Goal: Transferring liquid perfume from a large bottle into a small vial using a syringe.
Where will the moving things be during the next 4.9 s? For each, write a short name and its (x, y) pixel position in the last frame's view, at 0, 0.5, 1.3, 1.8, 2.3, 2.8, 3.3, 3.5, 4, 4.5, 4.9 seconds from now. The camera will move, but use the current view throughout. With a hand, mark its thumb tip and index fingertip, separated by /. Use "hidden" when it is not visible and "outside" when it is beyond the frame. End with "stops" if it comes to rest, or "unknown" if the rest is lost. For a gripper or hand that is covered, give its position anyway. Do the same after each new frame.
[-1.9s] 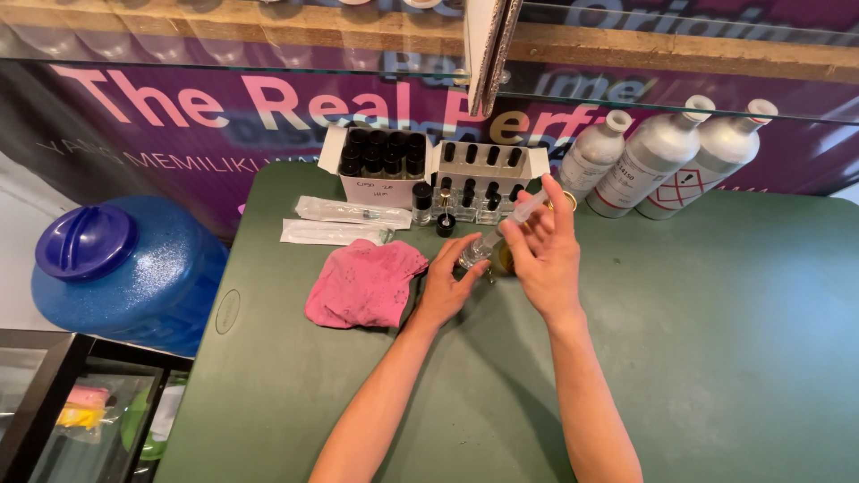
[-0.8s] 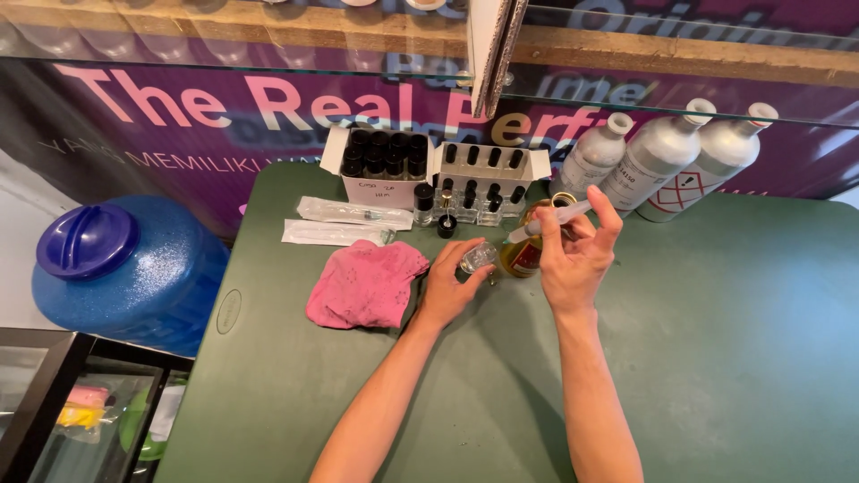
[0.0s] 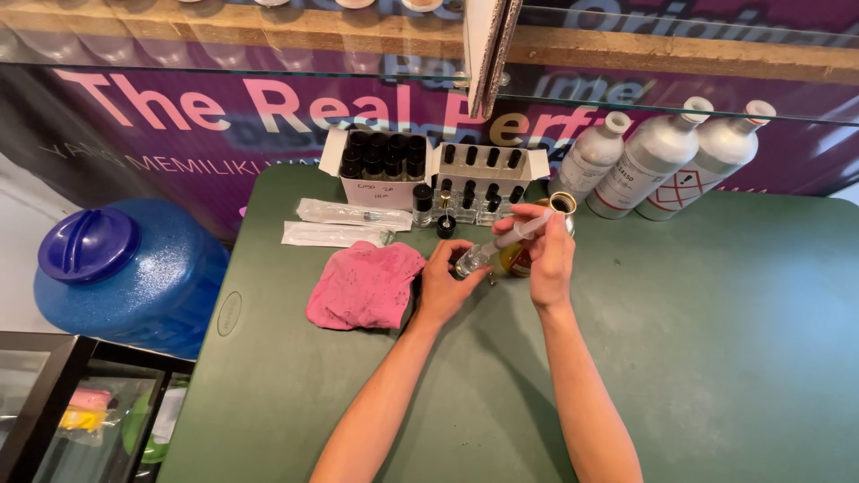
clear plastic syringe: (521, 231) (517, 232) (509, 233) (510, 232) (514, 238) (510, 238) (498, 241) (501, 246) (530, 238) (551, 237) (548, 238)
right hand: (566, 216)/(516, 208) (556, 213)/(509, 216) (536, 216)/(495, 224) (537, 214)/(496, 223) (538, 217)/(509, 217) (540, 216)/(489, 230) (524, 224)/(480, 215) (531, 227)/(485, 252) (573, 219)/(526, 248) (606, 217)/(552, 245) (597, 222)/(544, 249)

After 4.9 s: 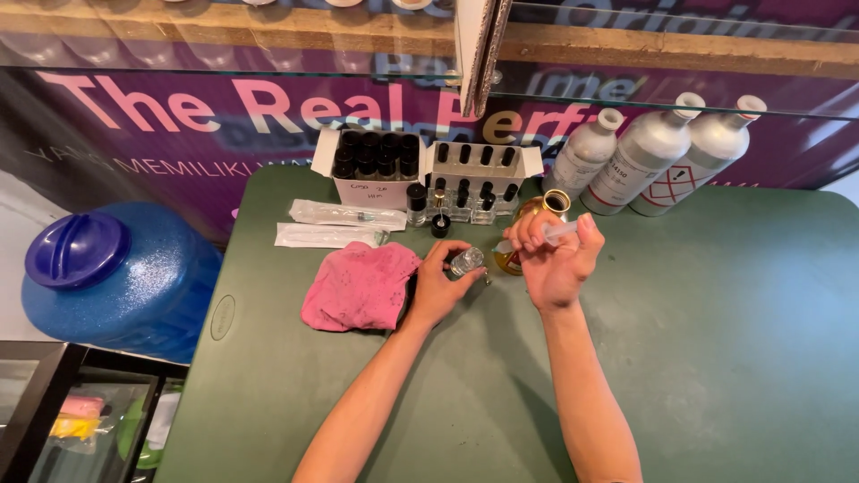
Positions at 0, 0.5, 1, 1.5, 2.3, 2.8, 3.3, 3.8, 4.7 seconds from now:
clear plastic syringe: (544, 236) (502, 243) (499, 234) (495, 232) (511, 223) (509, 232) (523, 234) (509, 220) (505, 231)
right hand: (592, 220)/(540, 247) (531, 221)/(494, 219) (524, 217)/(512, 205) (476, 237)/(504, 205) (493, 226)/(542, 192) (490, 228)/(520, 202) (516, 223)/(549, 205) (508, 223)/(536, 184) (538, 209)/(477, 215)

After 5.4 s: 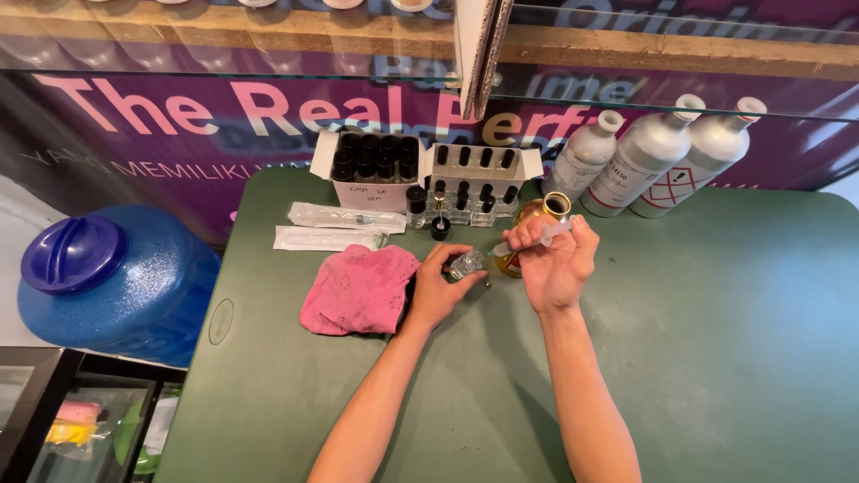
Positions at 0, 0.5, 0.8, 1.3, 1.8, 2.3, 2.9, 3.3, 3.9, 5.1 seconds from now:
clear plastic syringe: (540, 236) (533, 244) (537, 242) (540, 245) (526, 247) (539, 246) (527, 245) (527, 245) (537, 246) (535, 247)
right hand: (584, 220)/(535, 239) (583, 220)/(535, 250) (585, 219)/(539, 249) (590, 225)/(537, 256) (566, 217)/(529, 255) (582, 219)/(542, 257) (568, 216)/(531, 252) (569, 218)/(531, 253) (576, 220)/(538, 255) (576, 221)/(538, 256)

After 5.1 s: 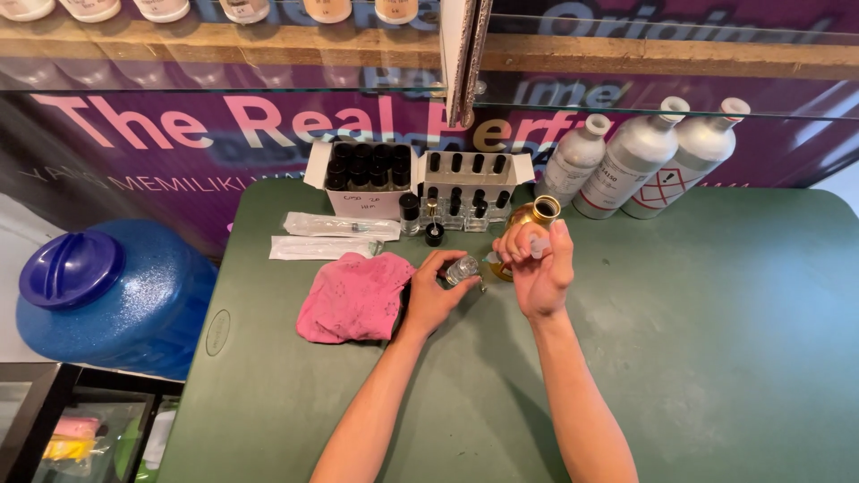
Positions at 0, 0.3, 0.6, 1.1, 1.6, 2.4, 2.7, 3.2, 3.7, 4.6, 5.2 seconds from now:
clear plastic syringe: (525, 250) (505, 252) (490, 254) (502, 252) (515, 254) (526, 249) (532, 249) (533, 247) (528, 246) (519, 251) (516, 250)
right hand: (564, 223)/(528, 258) (541, 226)/(503, 257) (522, 229)/(472, 256) (531, 225)/(503, 261) (555, 227)/(521, 266) (563, 219)/(532, 259) (572, 219)/(538, 260) (577, 218)/(539, 258) (572, 219)/(534, 257) (556, 221)/(525, 259) (554, 220)/(520, 258)

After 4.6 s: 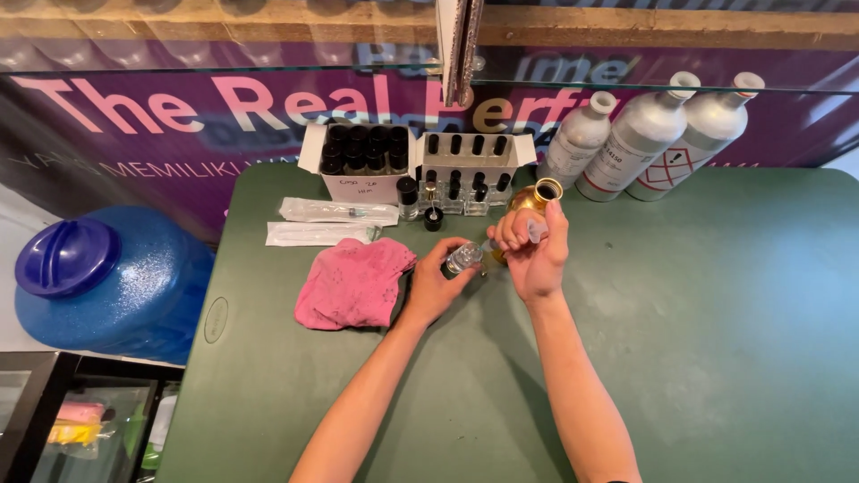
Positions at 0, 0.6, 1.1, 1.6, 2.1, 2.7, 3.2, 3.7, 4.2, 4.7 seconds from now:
clear plastic syringe: (521, 236) (518, 235) (531, 235) (538, 238) (527, 237) (530, 235) (498, 237) (513, 234) (522, 231) (521, 231)
right hand: (559, 205)/(527, 245) (557, 204)/(522, 243) (576, 207)/(536, 244) (584, 212)/(541, 251) (564, 205)/(532, 247) (574, 209)/(532, 245) (533, 208)/(483, 229) (551, 206)/(516, 232) (559, 206)/(528, 234) (553, 206)/(524, 234)

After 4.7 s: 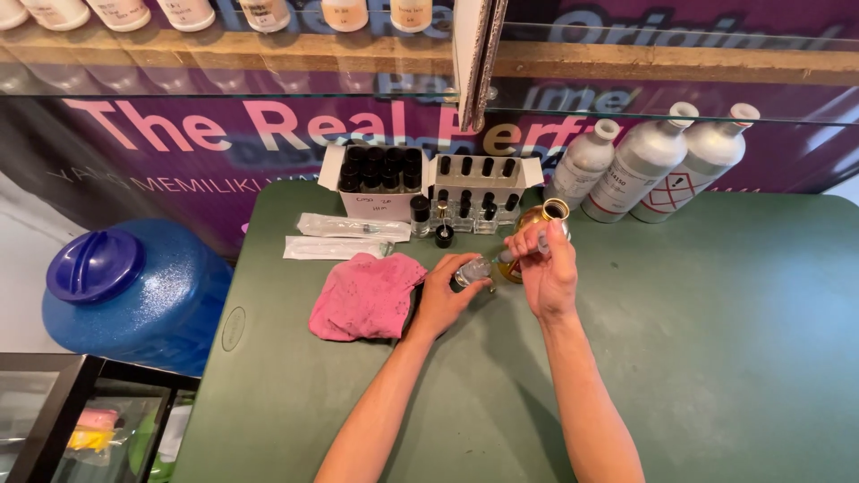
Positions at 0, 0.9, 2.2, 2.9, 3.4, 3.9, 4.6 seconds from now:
clear plastic syringe: (529, 247) (534, 246) (562, 208) (564, 206) (560, 203) stops
left hand: (488, 283)/(480, 256) (485, 285)/(469, 263) (485, 279)/(460, 251) (488, 281)/(462, 251) (424, 361)/(441, 330) (422, 370)/(438, 339) (392, 353)/(401, 331)
right hand: (560, 223)/(532, 249) (558, 222)/(528, 249) (578, 193)/(554, 205) (572, 191)/(548, 206) (568, 190)/(547, 204) (564, 186)/(541, 201) (562, 189)/(539, 205)

